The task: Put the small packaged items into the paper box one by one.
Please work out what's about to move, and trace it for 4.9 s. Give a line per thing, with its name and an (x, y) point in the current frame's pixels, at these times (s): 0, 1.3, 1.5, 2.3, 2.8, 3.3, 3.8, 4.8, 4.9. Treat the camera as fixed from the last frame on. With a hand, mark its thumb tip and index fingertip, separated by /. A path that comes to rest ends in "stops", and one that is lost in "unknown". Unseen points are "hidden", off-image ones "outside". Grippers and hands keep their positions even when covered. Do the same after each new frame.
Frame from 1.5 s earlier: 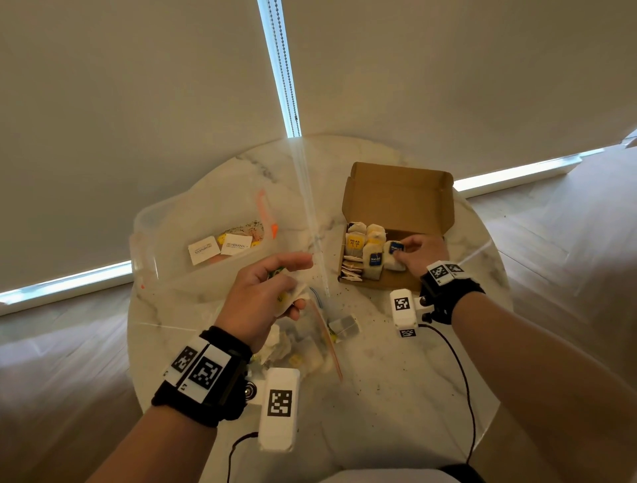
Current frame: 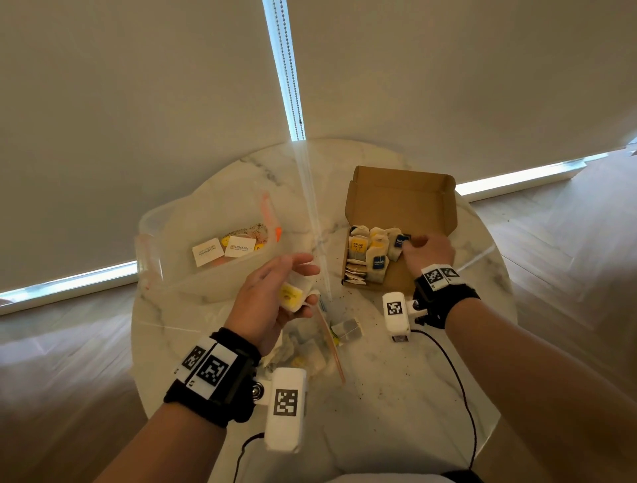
tea bag with yellow tag: (293, 295) (325, 281) (331, 278) (333, 290) (334, 294) (322, 297) (320, 297) (408, 252) (404, 263)
tea bag with green tag: hidden (291, 329) (293, 329) (292, 315) (288, 324) (285, 317) (281, 332) (300, 304) (302, 301)
left hand: (291, 260)/(312, 260) (296, 320)/(309, 295) (298, 313)/(312, 296) (302, 308)/(315, 290) (295, 310)/(308, 299) (313, 308)/(315, 300) (297, 291)/(315, 296) (312, 278)/(309, 266) (311, 275)/(310, 265)
right hand: (407, 240)/(412, 238) (339, 271)/(331, 267) (344, 271)/(333, 266) (341, 284)/(341, 281) (339, 287)/(339, 280) (339, 295)/(330, 284) (337, 305)/(328, 291) (413, 246)/(412, 239) (407, 254)/(403, 249)

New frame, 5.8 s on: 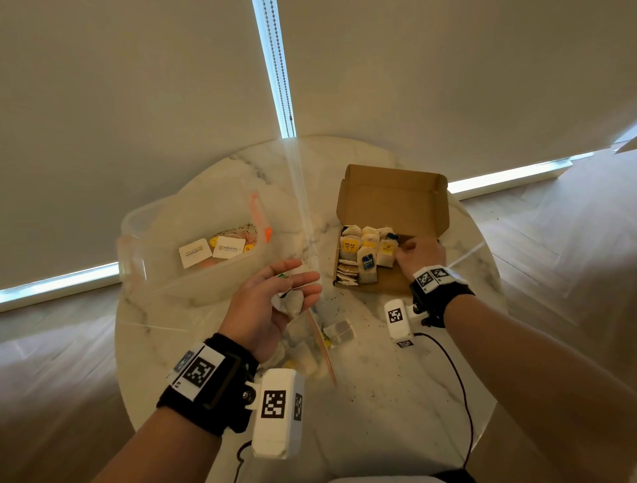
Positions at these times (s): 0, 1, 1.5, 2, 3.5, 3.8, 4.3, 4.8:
tea bag with yellow tag: (387, 253) hidden hidden (389, 273) stops
tea bag with green tag: (290, 302) (292, 314) (281, 291) (282, 275) (297, 297) (299, 291) (298, 295) (288, 289)
left hand: (289, 278)/(300, 263) (284, 309)/(288, 309) (265, 285)/(267, 276) (270, 269)/(266, 263) (285, 284)/(287, 284) (288, 288)/(289, 285) (289, 287)/(293, 264) (286, 277)/(278, 275)
right hand: (398, 246)/(402, 249) (305, 304)/(300, 296) (317, 324)/(315, 318) (313, 352)/(307, 341) (300, 256)/(291, 243) (303, 247)/(287, 248) (300, 268)/(299, 263) (291, 281)/(290, 276)

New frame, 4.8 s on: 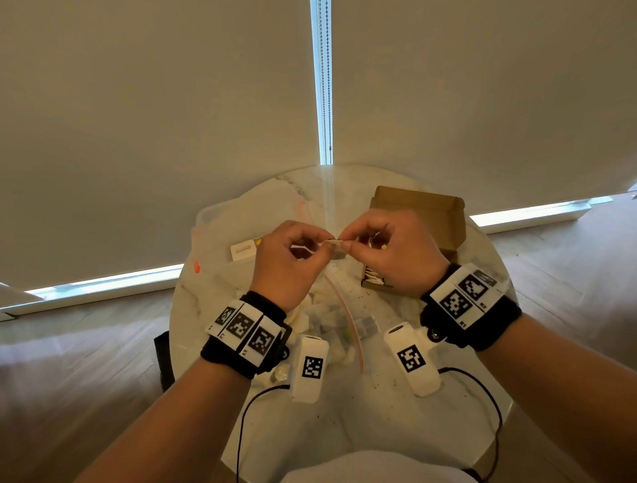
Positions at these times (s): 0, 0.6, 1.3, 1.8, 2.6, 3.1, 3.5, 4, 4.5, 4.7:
tea bag with green tag: (336, 250) (345, 287) (335, 279) (334, 285) (337, 277) (346, 263) hidden hidden hidden hidden
tea bag with yellow tag: (366, 328) (366, 328) (370, 310) (372, 301) (365, 269) (353, 279) (359, 265) (417, 234) (412, 264) (411, 262)
left hand: (335, 242)/(331, 238) (350, 269)/(351, 244) (336, 269)/(337, 262) (332, 269)/(332, 259) (334, 269)/(334, 261) (346, 264)/(345, 253) (352, 274)/(350, 260) (345, 250)/(350, 241) (333, 255)/(341, 249) (331, 256)/(339, 250)
right hand: (340, 243)/(339, 240) (342, 263)/(338, 254) (364, 329)/(360, 319) (376, 307)/(378, 298) (367, 269)/(360, 266) (355, 276)/(351, 252) (359, 268)/(359, 261) (417, 241)/(420, 234) (410, 266)/(414, 264) (410, 264)/(414, 262)

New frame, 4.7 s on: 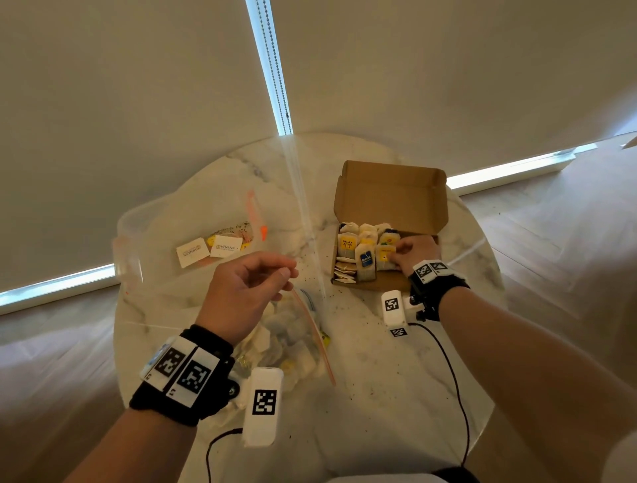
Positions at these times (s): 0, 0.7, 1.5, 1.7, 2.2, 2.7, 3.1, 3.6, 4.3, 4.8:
bunch of tea bags: hidden hidden hidden hidden hidden (293, 332) (295, 341) (302, 344) (302, 328) (305, 299)
clear zip bag with red seal: (289, 342) (289, 342) (280, 347) (282, 354) (281, 354) (277, 365) (272, 383) (274, 404) (285, 472) (285, 472)
left hand: (284, 272)/(292, 265) (279, 279)/(288, 274) (272, 349)/(275, 343) (274, 348)/(277, 341) (281, 342)/(281, 338) (275, 344)/(276, 335) (274, 349)/(273, 339) (284, 351)/(278, 342) (324, 360)/(300, 309) (324, 335)/(329, 323)
right hand: (387, 254)/(392, 251) (402, 261)/(403, 249) (306, 356)/(295, 329) (305, 371)/(275, 320) (313, 360)/(283, 329) (310, 349)/(299, 344) (310, 338)/(301, 326) (326, 318)/(316, 302) (310, 290)/(295, 265) (291, 266)/(279, 236)

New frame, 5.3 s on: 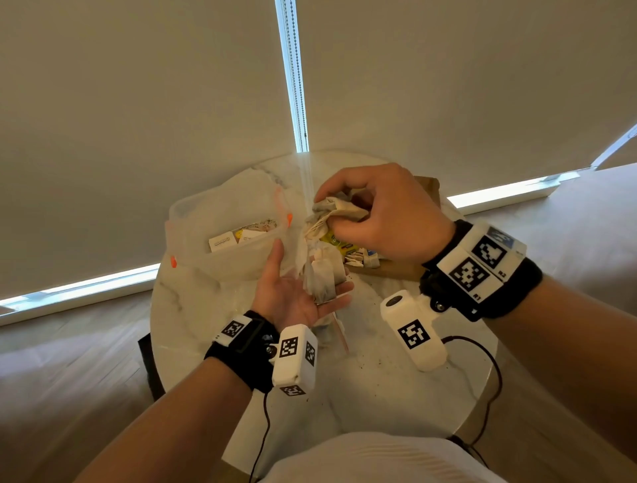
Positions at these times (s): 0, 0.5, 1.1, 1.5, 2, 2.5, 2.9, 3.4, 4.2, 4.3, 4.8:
bunch of tea bags: (325, 251) (316, 271) (316, 275) (311, 271) (308, 273) (315, 274) (310, 268) (314, 268) (317, 268) (314, 265) (315, 275)
tea bag with yellow tag: hidden hidden hidden hidden hidden (299, 257) (332, 197) (350, 227) (336, 238) (341, 236) (352, 252)
left hand: (283, 241)/(333, 259) (289, 234)/(334, 244) (308, 246)/(332, 252) (307, 243)/(326, 250) (313, 244)/(330, 250) (310, 243)/(327, 251) (310, 251)/(319, 255) (313, 249)/(322, 252) (314, 243)/(327, 249) (308, 240)/(323, 246) (311, 267)/(318, 237)
right hand: (326, 218)/(316, 202) (318, 260)/(306, 245) (318, 277)/(312, 256) (319, 263)/(316, 239) (308, 281)/(302, 278) (315, 237)/(310, 236) (345, 170)/(338, 163) (357, 223)/(345, 218) (324, 235)/(325, 231) (328, 252)/(331, 231) (358, 249)/(348, 230)

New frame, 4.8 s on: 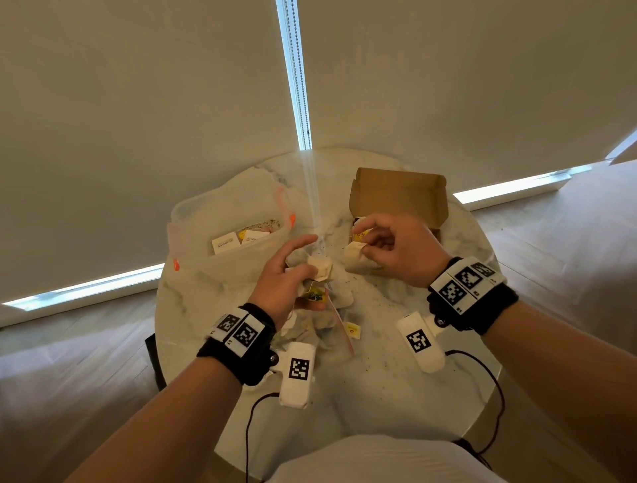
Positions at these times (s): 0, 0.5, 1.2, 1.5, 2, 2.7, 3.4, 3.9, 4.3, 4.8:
bunch of tea bags: (318, 279) (321, 279) (315, 279) (316, 276) (309, 269) (307, 267) (312, 258) (311, 257) (308, 256) (310, 281)
tea bag with yellow tag: (356, 255) (344, 258) (343, 261) (343, 263) (343, 265) (363, 236) (391, 249) (388, 253) (387, 251) hidden
left hand: (314, 270)/(321, 239) (323, 281)/(333, 268) (316, 280)/(329, 270) (316, 276)/(329, 268) (310, 270)/(323, 258) (310, 266)/(325, 254) (314, 257)/(327, 247) (312, 256)/(324, 247) (317, 251)/(325, 245) (311, 251)/(327, 262)
right hand: (362, 251)/(352, 232) (346, 253)/(336, 238) (361, 325)/(347, 318) (368, 319)/(365, 316) (349, 266)/(344, 260) (368, 233)/(367, 227) (393, 249)/(396, 246) (389, 254)/(399, 254) (376, 220)/(378, 216) (315, 260)/(314, 258)

